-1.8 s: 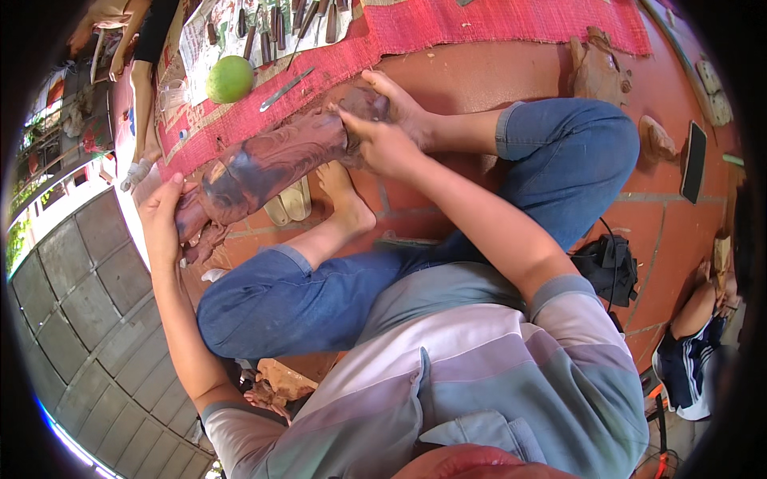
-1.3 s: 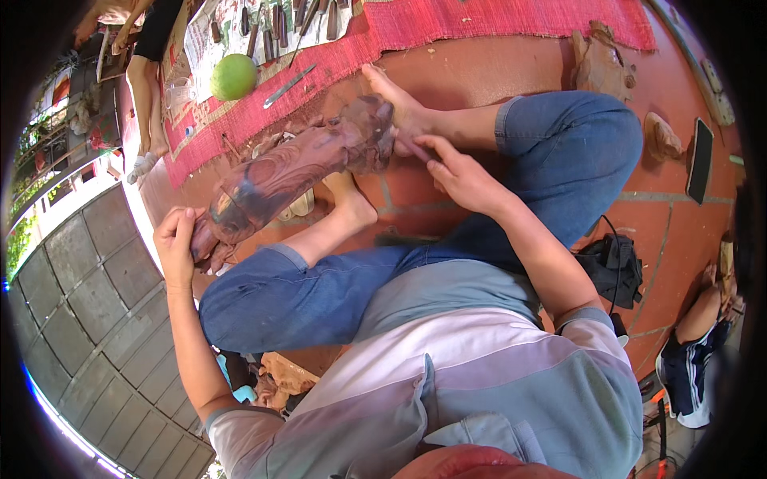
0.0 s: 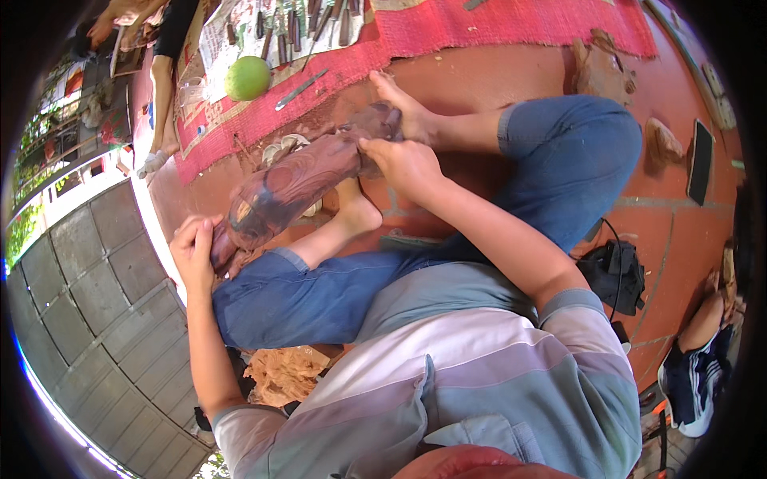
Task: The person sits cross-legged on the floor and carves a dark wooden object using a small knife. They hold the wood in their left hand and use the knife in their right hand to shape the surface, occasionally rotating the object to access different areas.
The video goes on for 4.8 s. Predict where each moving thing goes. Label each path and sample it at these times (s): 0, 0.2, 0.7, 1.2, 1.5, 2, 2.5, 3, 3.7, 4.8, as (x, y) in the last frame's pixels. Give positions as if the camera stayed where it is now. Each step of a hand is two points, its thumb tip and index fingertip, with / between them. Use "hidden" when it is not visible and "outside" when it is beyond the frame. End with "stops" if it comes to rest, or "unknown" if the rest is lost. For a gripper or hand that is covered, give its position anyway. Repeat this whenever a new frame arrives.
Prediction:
dark carved wooden statue: (302, 180) (317, 197) (380, 246) (359, 241) (358, 234) (370, 226) (365, 225) (370, 230) (369, 238) (373, 191)
small slim brown carving tool: (358, 139) (355, 133) (408, 117) (339, 112) (333, 106) (394, 150) (374, 183) (375, 170) (381, 159) (378, 131)
left hand: (208, 221)/(215, 222) (226, 259)/(233, 255) (339, 347)/(337, 336) (371, 328)/(331, 293) (373, 324)/(335, 291) (383, 323)/(342, 287) (364, 295)/(329, 263) (349, 273)/(347, 248) (350, 263)/(354, 229) (331, 228)/(356, 225)
right hand: (374, 152)/(365, 144) (375, 145)/(370, 137) (419, 126)/(415, 126) (353, 119)/(350, 120) (349, 112)/(347, 111) (412, 159)/(404, 150) (392, 184)/(385, 175) (393, 173)/(389, 165) (397, 162)/(386, 153) (413, 150)/(386, 135)

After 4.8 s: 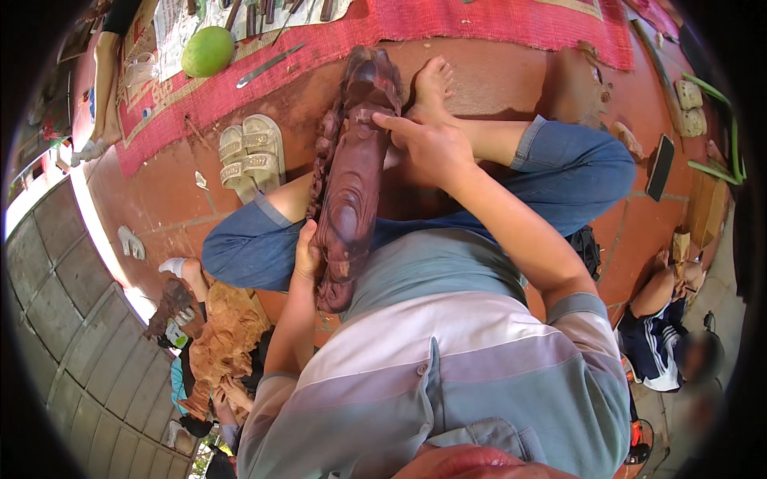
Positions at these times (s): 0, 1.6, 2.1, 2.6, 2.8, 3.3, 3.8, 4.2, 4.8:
dark carved wooden statue: (354, 177) (371, 172) stops
small slim brown carving tool: (369, 117) (376, 99) (387, 117) (380, 94) (387, 116) (375, 99) (378, 102) (373, 112) (385, 105)
left hand: (311, 219)/(334, 214) (363, 233)/(333, 187) (358, 232)/(331, 189) (363, 231)/(331, 189) (364, 232)/(331, 189) (360, 230)/(326, 187) (369, 234)/(333, 186) stops
right hand: (404, 139)/(379, 122) (421, 127)/(391, 105) (422, 138)/(397, 111) (412, 124)/(391, 103) (417, 130)/(395, 110) (407, 131)/(386, 108) (413, 131)/(383, 111) (411, 130)/(380, 111) (424, 125)/(398, 107)

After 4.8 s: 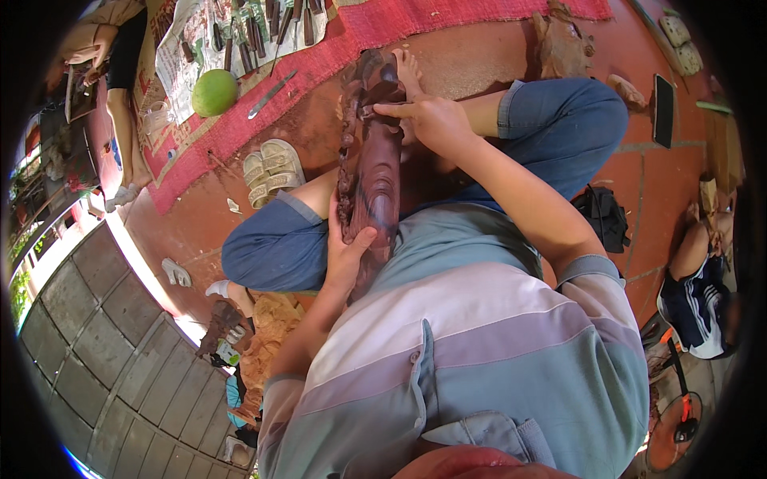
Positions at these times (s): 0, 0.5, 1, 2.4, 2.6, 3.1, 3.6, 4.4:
dark carved wooden statue: (372, 169) (374, 169) (372, 169) (370, 164) (369, 163) (373, 165) (371, 149) (357, 153)
small slim brown carving tool: (370, 110) (381, 117) (381, 117) (378, 113) (373, 102) (377, 105) (389, 90) (369, 83)
left hand: (376, 229)/(340, 191) (377, 226)/(341, 190) (375, 226)/(341, 191) (371, 226)/(339, 192) (371, 226)/(338, 192) (374, 227)/(342, 193) (386, 204)/(351, 168) (366, 209)/(333, 175)
right hand: (410, 119)/(381, 109) (411, 126)/(386, 112) (414, 124)/(389, 111) (406, 120)/(387, 112) (397, 119)/(380, 109) (399, 129)/(380, 114) (418, 105)/(397, 86) (402, 93)/(377, 85)

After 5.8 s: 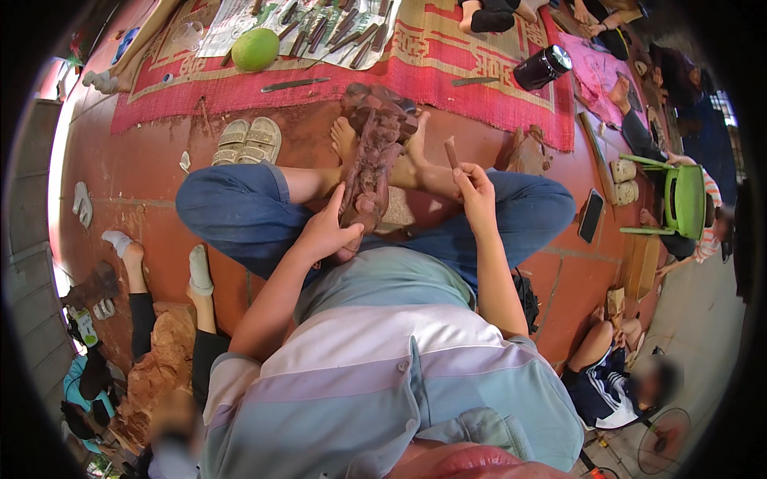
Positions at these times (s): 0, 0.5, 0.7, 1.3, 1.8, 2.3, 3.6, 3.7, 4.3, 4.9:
dark carved wooden statue: (372, 165) (367, 158) (367, 160) (368, 157) (371, 153) (362, 172) (359, 180) stops
small slim brown carving tool: (453, 157) (386, 97) (379, 109) (422, 100) (437, 116) (390, 144) (417, 144) (365, 144) (396, 164) (417, 169)
left hand: (358, 229)/(337, 184) (358, 239)/(331, 193) (356, 242)/(331, 192) (357, 242)/(334, 190) (360, 242)/(337, 189) (348, 194)/(337, 178) (338, 137)/(364, 154) stops
right hand: (457, 170)/(454, 166) (396, 105)/(394, 96) (407, 117)/(399, 112) (423, 101)/(420, 98) (446, 120)/(445, 118) (406, 158)/(403, 146) (422, 151)/(418, 149) (388, 147)/(383, 142) (402, 171)/(402, 164) (423, 175)/(424, 168)

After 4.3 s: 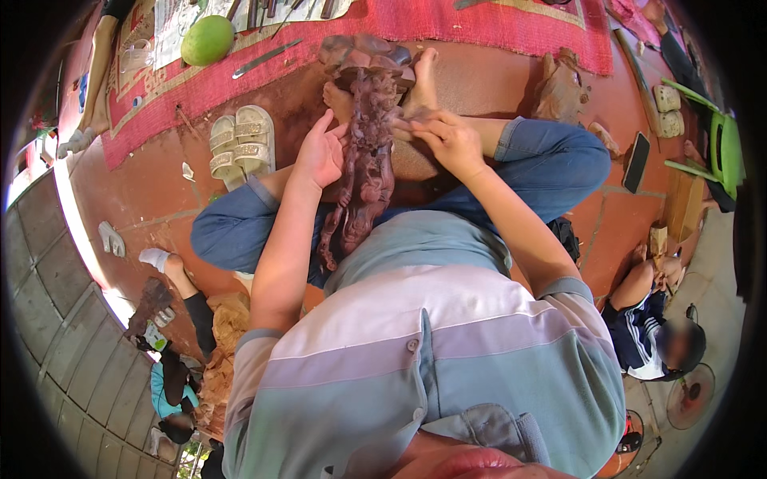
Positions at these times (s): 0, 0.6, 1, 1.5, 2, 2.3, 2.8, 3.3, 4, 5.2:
small slim brown carving tool: (405, 126) (431, 126) (385, 123) (367, 118) (414, 120) (358, 97) (373, 114) (374, 118) (376, 116) (351, 103)
left hand: (330, 111)/(366, 120) (330, 110)/(368, 119) (330, 109)/(367, 119) (329, 109)/(365, 117) (335, 102)/(368, 107) stops
right hand: (414, 132)/(412, 124) (440, 133)/(440, 124) (397, 131)/(397, 124) (383, 118)/(384, 110) (421, 127)/(423, 121) (380, 104)/(380, 100) (385, 121)/(389, 116) (387, 122)/(391, 117) (389, 124)/(394, 121) (377, 108)/(374, 103)

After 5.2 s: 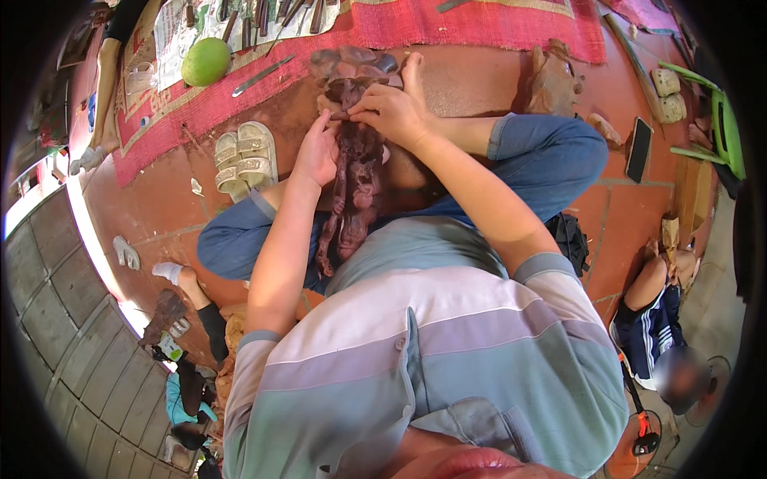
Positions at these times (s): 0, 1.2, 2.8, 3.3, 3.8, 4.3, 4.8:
small slim brown carving tool: (340, 115) (339, 129) (336, 142) (325, 137) (344, 125) (337, 130) (346, 140)
left hand: (324, 111)/(360, 117) (320, 110)/(356, 117) (319, 122)/(353, 127) (305, 130)/(342, 132) stops
right hand: (366, 117)/(363, 113) (366, 129)/(364, 124) (357, 141)/(354, 137) (347, 140)/(343, 136) (363, 128)/(364, 124) (356, 136)/(360, 132) (356, 141)/(360, 137)

